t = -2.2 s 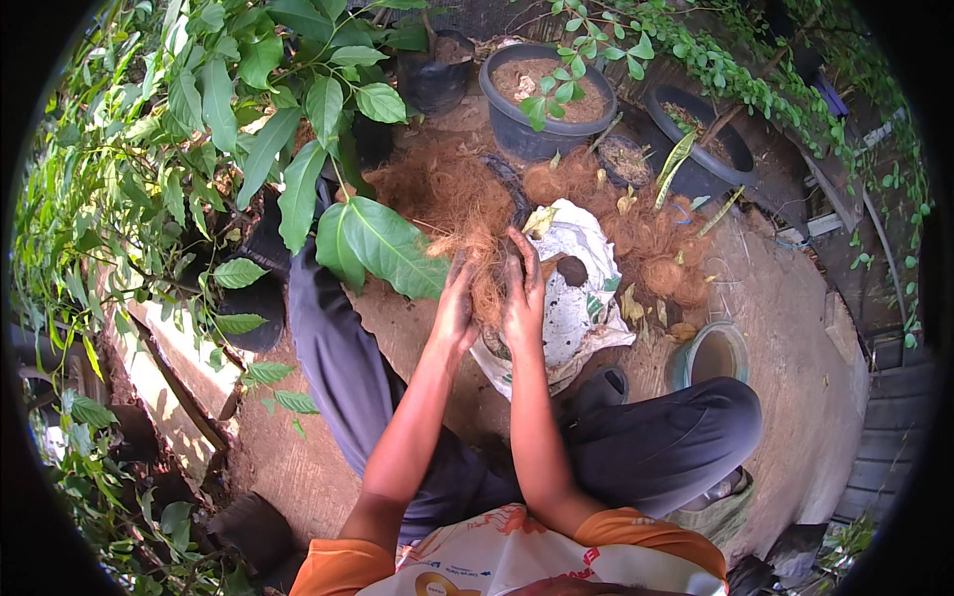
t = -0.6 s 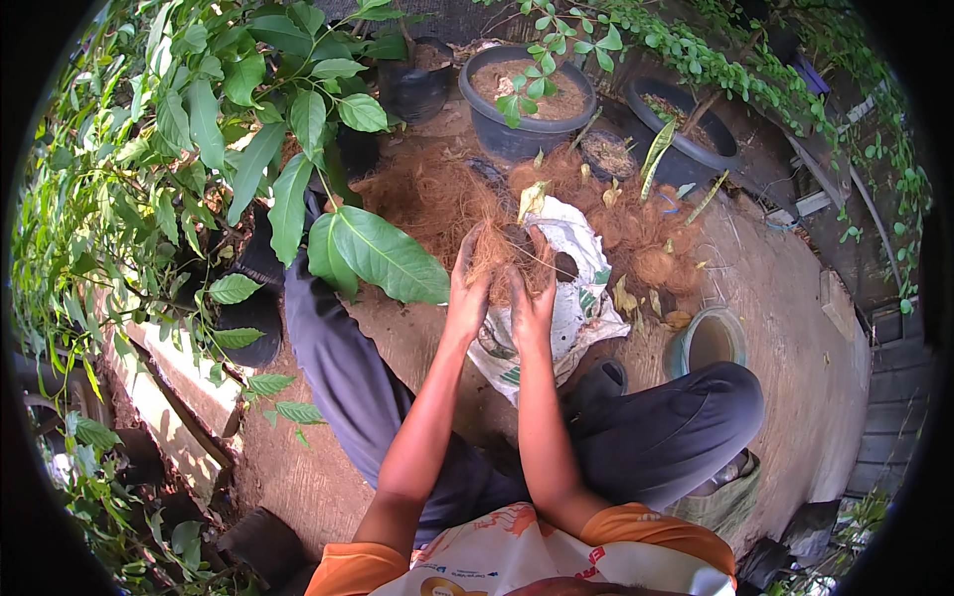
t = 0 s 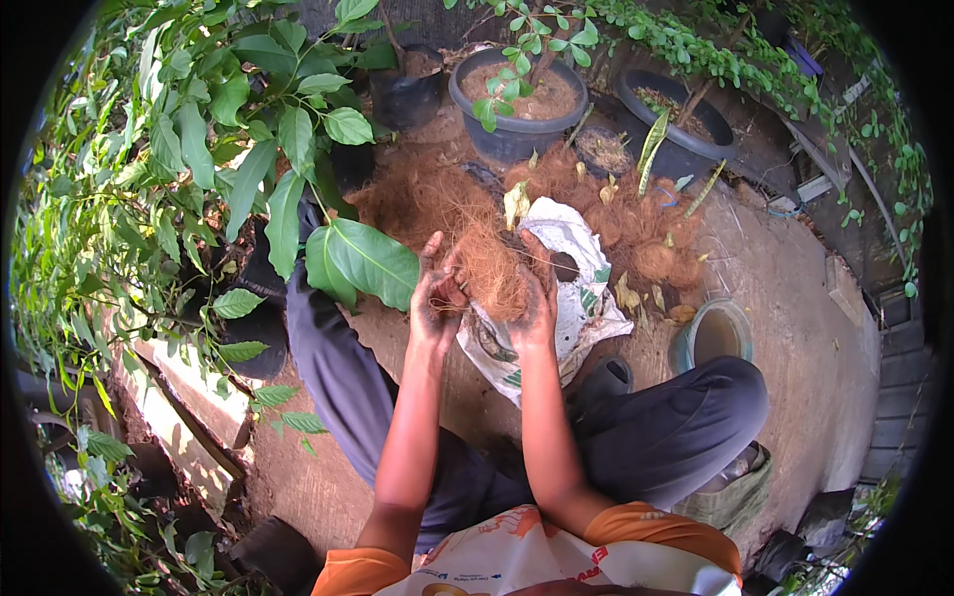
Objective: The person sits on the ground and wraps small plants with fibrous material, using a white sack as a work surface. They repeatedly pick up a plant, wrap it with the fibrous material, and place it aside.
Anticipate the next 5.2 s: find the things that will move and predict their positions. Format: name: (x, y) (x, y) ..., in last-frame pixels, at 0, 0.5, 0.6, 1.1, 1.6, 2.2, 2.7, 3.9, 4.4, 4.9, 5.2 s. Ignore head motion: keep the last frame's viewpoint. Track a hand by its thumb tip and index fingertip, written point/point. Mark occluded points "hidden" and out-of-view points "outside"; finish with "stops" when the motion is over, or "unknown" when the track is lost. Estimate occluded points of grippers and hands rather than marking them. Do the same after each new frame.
coconut fiber ball with pale-leaved plant: (493, 271) (483, 281) (482, 283) (488, 297) (476, 298) (459, 279) (465, 277) (485, 279) (462, 284) (414, 298) (413, 295)
left hand: (451, 272)/(442, 234) (474, 265)/(463, 249) (471, 264)/(462, 250) (493, 294)/(477, 259) (487, 288)/(466, 266) (425, 264)/(450, 251) (460, 264)/(438, 249) (485, 269)/(479, 247) (474, 274)/(450, 248) (418, 272)/(397, 259) (405, 272)/(388, 251)
right hand: (519, 268)/(523, 237) (492, 282)/(497, 242) (500, 278)/(498, 242) (534, 258)/(510, 240) (505, 267)/(491, 241) (459, 311)/(483, 245) (480, 282)/(484, 256) (514, 270)/(502, 255) (484, 268)/(467, 244) (429, 286)/(405, 253) (416, 265)/(401, 247)

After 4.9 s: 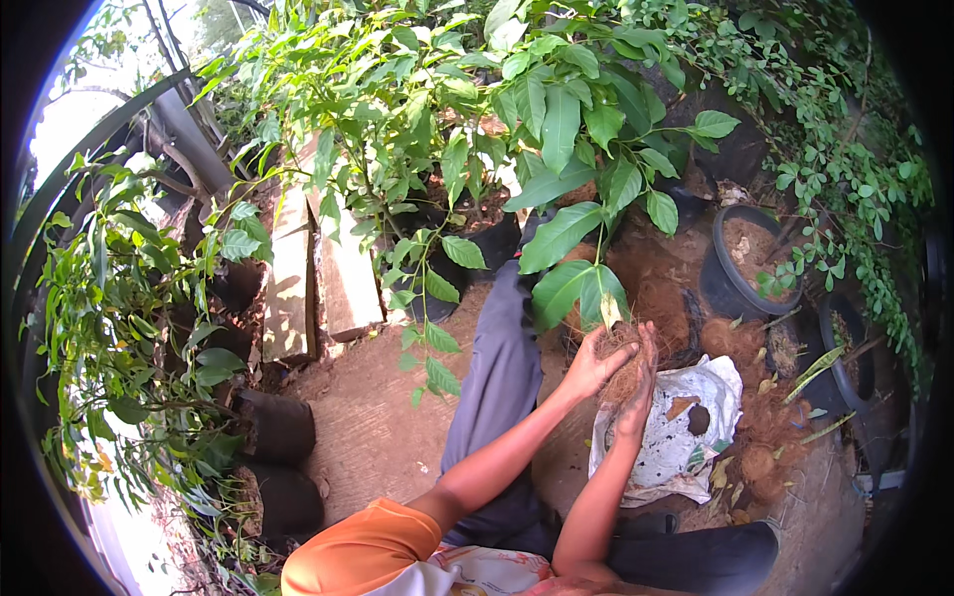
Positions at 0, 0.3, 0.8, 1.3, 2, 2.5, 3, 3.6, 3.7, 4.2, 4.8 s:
coconut fiber ball with pale-leaved plant: (622, 364) (618, 361) (626, 361) (583, 342) (610, 384) (615, 390) (665, 374) (634, 378) (634, 375) (610, 409) (625, 368)
left hand: (642, 349)/(621, 327) (632, 342)/(620, 316) (645, 376)/(632, 328) (596, 334)/(584, 304) (628, 379)/(619, 330) (638, 365)/(625, 328) (639, 406)/(648, 335) (648, 403)/(650, 339) (643, 404)/(648, 340) (619, 423)/(633, 395) (643, 367)/(638, 347)
right hand: (647, 364)/(643, 329) (639, 343)/(633, 321) (672, 351)/(647, 322) (618, 338)/(614, 313) (621, 373)/(631, 338) (605, 407)/(627, 361) (675, 368)/(690, 358) (649, 370)/(650, 368) (643, 371)/(643, 366) (618, 384)/(622, 357) (602, 402)/(644, 355)

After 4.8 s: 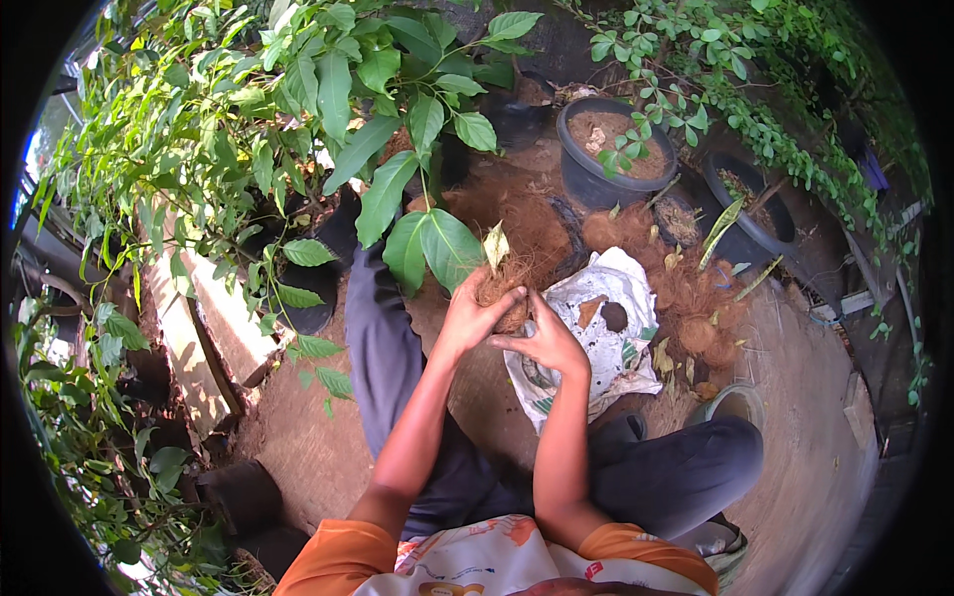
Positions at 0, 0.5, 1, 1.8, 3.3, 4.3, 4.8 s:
coconut fiber ball with pale-leaved plant: (502, 301) (573, 306) (629, 315) (694, 315) (674, 313) stops
small yellow-green plant cutting: (663, 358) (663, 358) (663, 358) hidden hidden (670, 388) (723, 350)
left hand: (519, 294)/(508, 274) (578, 332)/(541, 281) (590, 333)/(594, 298) (567, 312)/(566, 284) (555, 317)/(553, 296) (552, 327)/(551, 310) (558, 330)/(558, 312)
right hand: (492, 344)/(519, 280) (536, 331)/(561, 286) (587, 307)/(599, 289) (693, 298)/(698, 312) (672, 310)/(678, 316) (664, 378)/(659, 379) (709, 367)/(704, 367)

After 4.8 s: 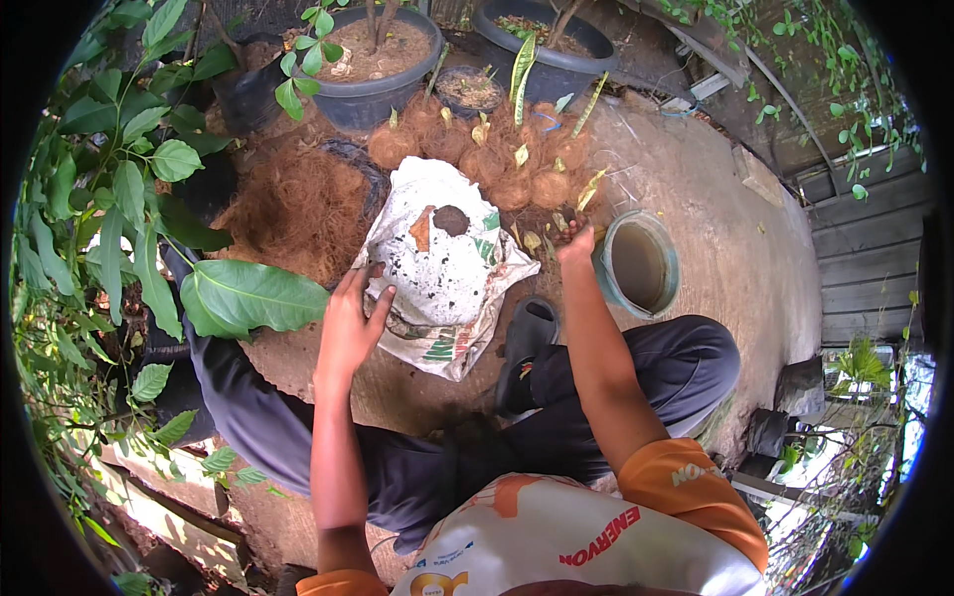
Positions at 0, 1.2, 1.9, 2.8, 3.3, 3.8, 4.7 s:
small yellow-green plant cutting: (587, 194) (331, 226) (328, 219) (404, 244) (373, 246) (390, 234) (371, 227)
dark clump of soil: (450, 221) (447, 218) (453, 217) (429, 271) (449, 257) (416, 260) (412, 259)
left hand: (389, 290)/(379, 270) (349, 237)/(364, 234) (348, 232)/(363, 230) (410, 262)/(418, 263) (388, 255)/(397, 256) (398, 251)/(403, 255) (382, 245)/(391, 246)
right hand: (581, 214)/(575, 216) (440, 225)/(452, 211) (467, 213)/(451, 212) (428, 268)/(438, 260) (447, 242)/(442, 239) (441, 248)/(438, 246) (443, 242)/(445, 240)

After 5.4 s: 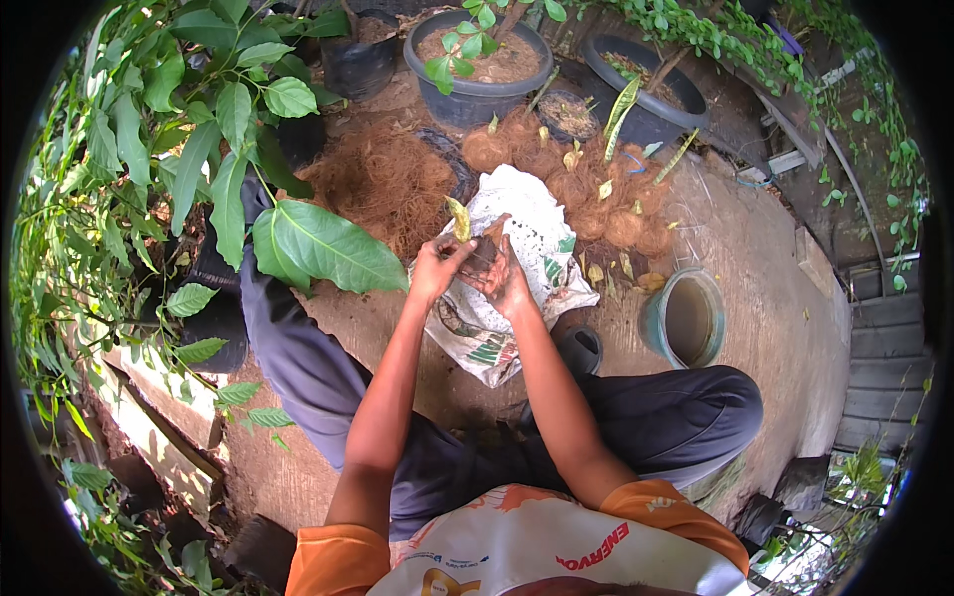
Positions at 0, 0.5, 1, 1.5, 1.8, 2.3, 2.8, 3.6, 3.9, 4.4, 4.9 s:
small yellow-green plant cutting: (459, 222) (461, 217) (466, 232) (476, 248) (470, 245) hidden hidden (556, 257) (566, 272) (561, 276) (560, 283)
dark clump of soil: (480, 256) (470, 263) (471, 260) (460, 273) (451, 274) (460, 267) (468, 266) (482, 257) (481, 258) (476, 260) (482, 255)
left hand: (474, 246)/(470, 248) (470, 246)/(458, 242) (469, 248)/(457, 239) (460, 270)/(453, 256) (455, 285)/(448, 271) (459, 281)/(452, 265) (479, 288)/(475, 270) (482, 244)/(474, 243) (486, 267)/(480, 251) (490, 274)/(482, 251) (490, 244)/(493, 244)
right hand: (503, 240)/(475, 243) (490, 250)/(467, 249) (490, 248)/(472, 244) (479, 259)/(458, 251) (468, 253)/(453, 247) (477, 238)/(447, 234) (494, 244)/(477, 241) (551, 267)/(540, 258) (556, 270)/(548, 277) (547, 268)/(547, 284) (552, 272)/(546, 285)

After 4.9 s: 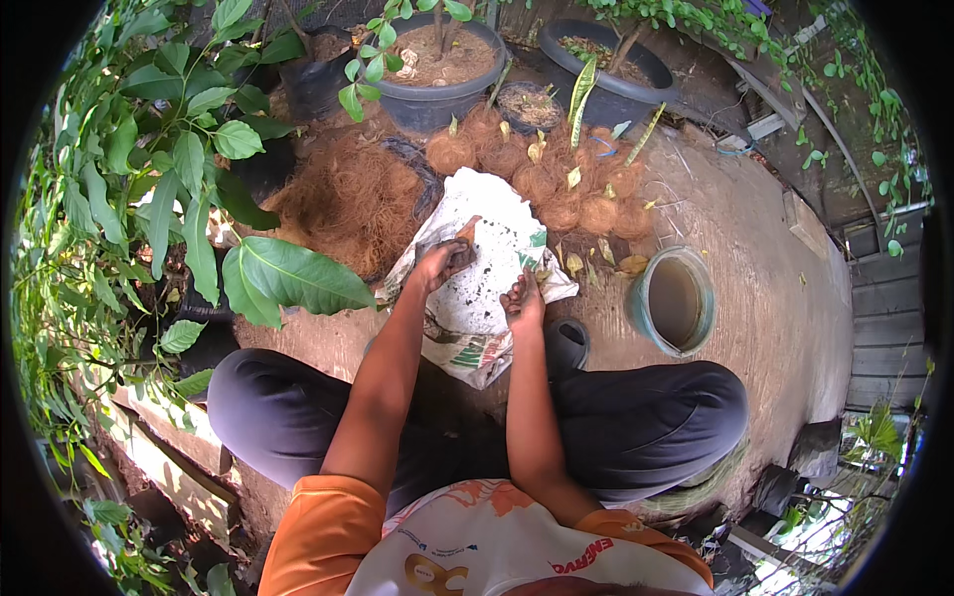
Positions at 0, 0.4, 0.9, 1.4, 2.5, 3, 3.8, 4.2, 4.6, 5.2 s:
small yellow-green plant cutting: (538, 277) (537, 271) (539, 271) (538, 262) (563, 261) (548, 237) (526, 212) (563, 232) (548, 237) (562, 239)
dark clump of soil: (456, 258) (487, 261) (504, 262) (503, 260) (529, 266) (529, 253) (522, 251) (542, 255) hidden hidden
left hand: (464, 246)/(468, 245) (491, 251)/(492, 250) (507, 265)/(490, 234) (506, 259)/(483, 219) (541, 274)/(529, 259) (547, 244)/(532, 243) (509, 214)/(521, 230) (546, 236)/(546, 229) (544, 240)/(536, 226) (559, 244)/(540, 235)
right hand: (528, 267)/(524, 280) (519, 261)/(510, 269) (521, 261)/(516, 267) (516, 257)/(511, 262) (559, 260)/(544, 249) (561, 254)/(542, 243) (554, 246)/(540, 234) (562, 253)/(553, 238) (561, 256)/(541, 237) (573, 255)/(559, 243)

